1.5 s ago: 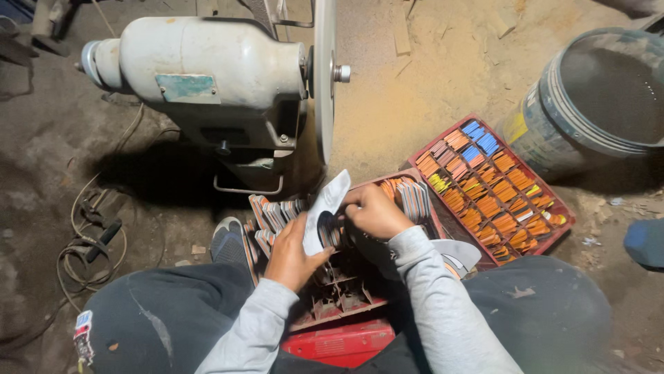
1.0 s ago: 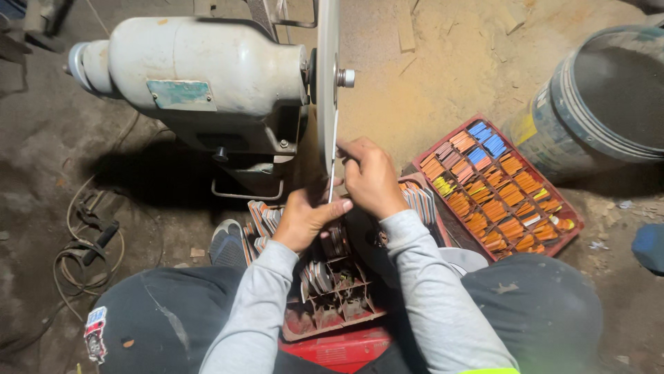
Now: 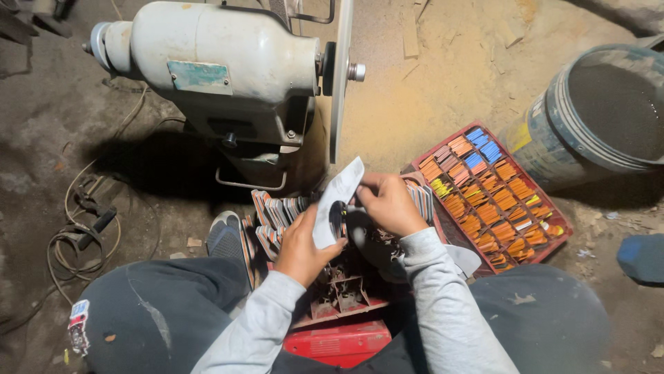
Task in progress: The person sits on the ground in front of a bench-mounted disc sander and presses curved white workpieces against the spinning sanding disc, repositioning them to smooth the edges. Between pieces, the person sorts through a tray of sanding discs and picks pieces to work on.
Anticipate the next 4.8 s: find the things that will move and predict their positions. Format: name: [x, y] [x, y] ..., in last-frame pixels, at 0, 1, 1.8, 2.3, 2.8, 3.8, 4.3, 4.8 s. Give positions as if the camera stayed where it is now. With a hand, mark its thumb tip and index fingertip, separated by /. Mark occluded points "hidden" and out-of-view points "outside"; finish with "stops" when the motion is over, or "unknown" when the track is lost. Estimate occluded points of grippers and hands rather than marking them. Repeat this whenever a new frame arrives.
curved white workpiece: [334, 197] [331, 202] [332, 209] [343, 193] [338, 169] [361, 193] [340, 148] [324, 216]
left hand: [345, 243]/[320, 202] [338, 246]/[314, 208] [352, 249]/[341, 215] [352, 240]/[332, 198] [353, 218]/[340, 190] [363, 234]/[344, 197] [341, 188]/[344, 177] [322, 250]/[312, 219]
right hand: [359, 191]/[348, 192] [356, 197]/[348, 201] [351, 199]/[343, 195] [368, 187]/[359, 189] [359, 173]/[342, 163] [359, 208]/[370, 200] [352, 165]/[343, 135] [352, 222]/[334, 197]

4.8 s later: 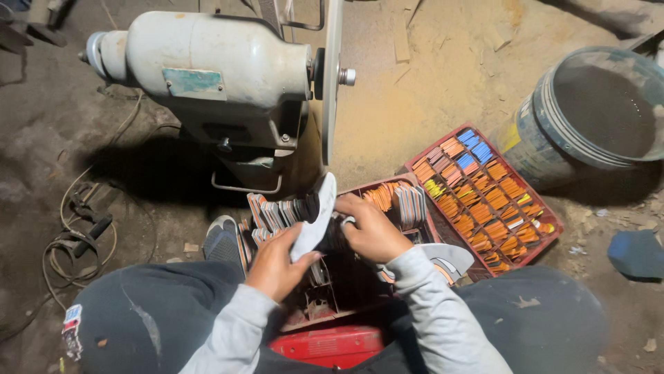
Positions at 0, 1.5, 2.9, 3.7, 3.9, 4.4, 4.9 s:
curved white workpiece: [319, 218] [406, 258] [440, 258] stops
curved white workpiece: hidden [360, 240] [355, 229] [349, 190] [350, 177] [333, 148] [330, 193]
left hand: [318, 252]/[307, 221] [349, 271]/[342, 250] [349, 272]/[342, 252] [349, 236]/[337, 200] [341, 220]/[333, 197] [334, 191]/[333, 184] [332, 238]/[328, 213]
right hand: [346, 223]/[328, 199] [433, 280]/[431, 234] [364, 262]/[370, 239] [342, 220]/[356, 186] [348, 194]/[353, 165] [348, 161]/[339, 126] [352, 202]/[336, 181]

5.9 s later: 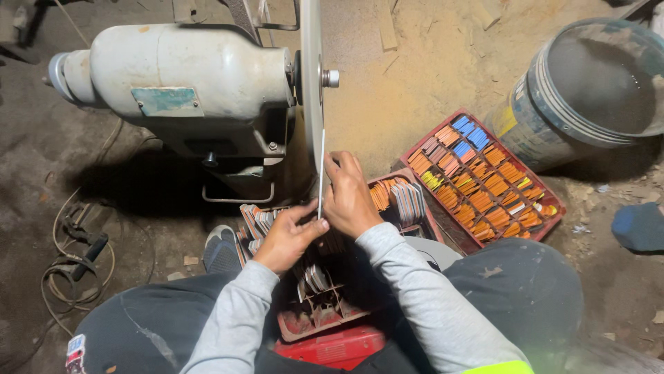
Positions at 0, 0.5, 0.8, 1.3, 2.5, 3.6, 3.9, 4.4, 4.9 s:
curved white workpiece: [322, 175] [325, 209] [325, 161] [321, 165] [322, 153] [325, 153] [324, 154] [315, 216] [331, 182]
left hand: [327, 224]/[325, 201] [314, 254]/[309, 224] [329, 210]/[326, 192] [327, 211]/[329, 203] [328, 193]/[328, 189] [329, 204]/[330, 186] [329, 196]/[327, 193] [312, 263]/[313, 237] [333, 234]/[330, 207]
right hand: [334, 185]/[323, 152] [352, 207]/[331, 194] [339, 172]/[326, 141] [331, 174]/[322, 145] [330, 167]/[326, 126] [337, 177]/[325, 136] [337, 164]/[323, 128] [336, 227]/[313, 211] [348, 194]/[331, 169]

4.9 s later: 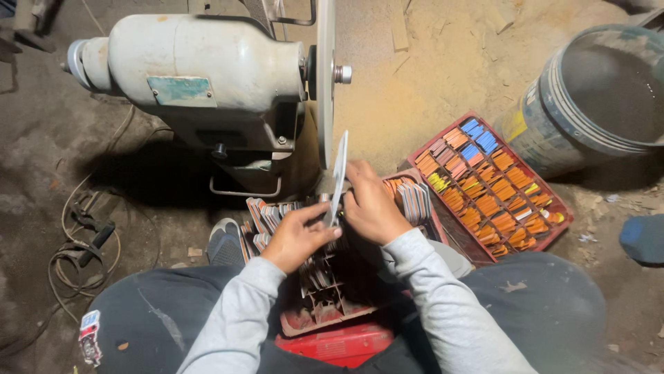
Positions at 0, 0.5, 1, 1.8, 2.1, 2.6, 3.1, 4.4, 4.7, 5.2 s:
curved white workpiece: [338, 179] [330, 170] [329, 227] [332, 160] [330, 157] [319, 210] [333, 156] [332, 150] [331, 164] [331, 207]
left hand: [338, 231]/[336, 204] [335, 222]/[341, 206] [349, 285]/[338, 264] [342, 204]/[341, 191] [338, 198]/[343, 193] [327, 249]/[309, 222] [340, 198]/[344, 190] [338, 192]/[342, 189] [335, 207]/[337, 210] [339, 247]/[326, 218]
right hand: [355, 191]/[339, 165] [339, 184]/[331, 149] [343, 264]/[332, 216] [353, 166]/[340, 144] [351, 166]/[336, 143] [351, 214]/[331, 208] [353, 162]/[336, 143] [352, 155]/[336, 137] [350, 170]/[334, 152] [362, 202]/[350, 199]

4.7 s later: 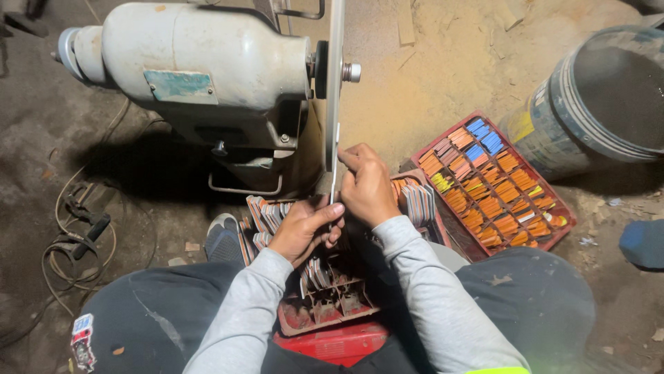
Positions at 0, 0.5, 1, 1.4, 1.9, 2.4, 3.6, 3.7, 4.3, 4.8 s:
curved white workpiece: [335, 164] [333, 208] [337, 149] [332, 211] [338, 161] [339, 198] [348, 213] [341, 219] [349, 175] [337, 146]
left hand: [339, 209]/[340, 212] [341, 249]/[328, 219] [343, 192]/[345, 194] [343, 249]/[331, 225] [346, 210]/[349, 198] [347, 240]/[344, 218] [320, 238]/[319, 202] [324, 239]/[327, 202] [351, 222]/[335, 191] [339, 191]/[343, 179]
right hand: [354, 171]/[338, 152] [365, 204]/[353, 201] [357, 155]/[339, 134] [360, 208]/[353, 210] [358, 170]/[344, 149] [358, 197]/[361, 196] [373, 188]/[361, 180] [361, 212]/[352, 200] [350, 190]/[356, 179] [352, 161]/[341, 128]

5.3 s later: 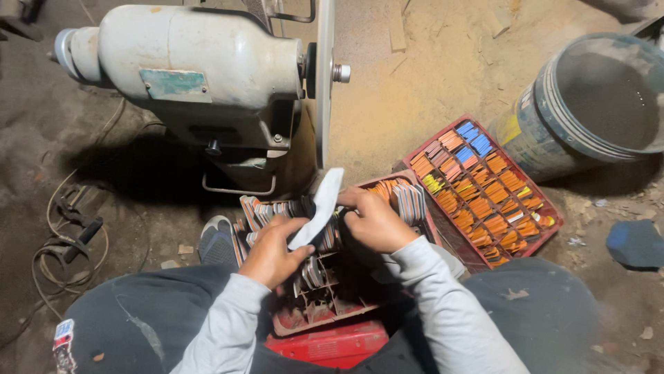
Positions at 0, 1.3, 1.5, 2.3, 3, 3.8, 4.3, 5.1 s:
curved white workpiece: [322, 208] [326, 168] [323, 186] [330, 188] [317, 220] [334, 178] [329, 150] [347, 215]
left hand: [312, 249]/[309, 221] [328, 214]/[334, 197] [325, 238]/[331, 215] [331, 237]/[328, 209] [301, 260]/[303, 233] [338, 228]/[334, 205] [331, 193]/[331, 194] [342, 264]/[330, 234]
right hand: [350, 217]/[326, 198] [337, 181]/[329, 147] [335, 200]/[326, 167] [346, 194]/[333, 174] [347, 224]/[324, 208] [355, 191]/[336, 158] [343, 166]/[331, 126] [348, 230]/[342, 201]

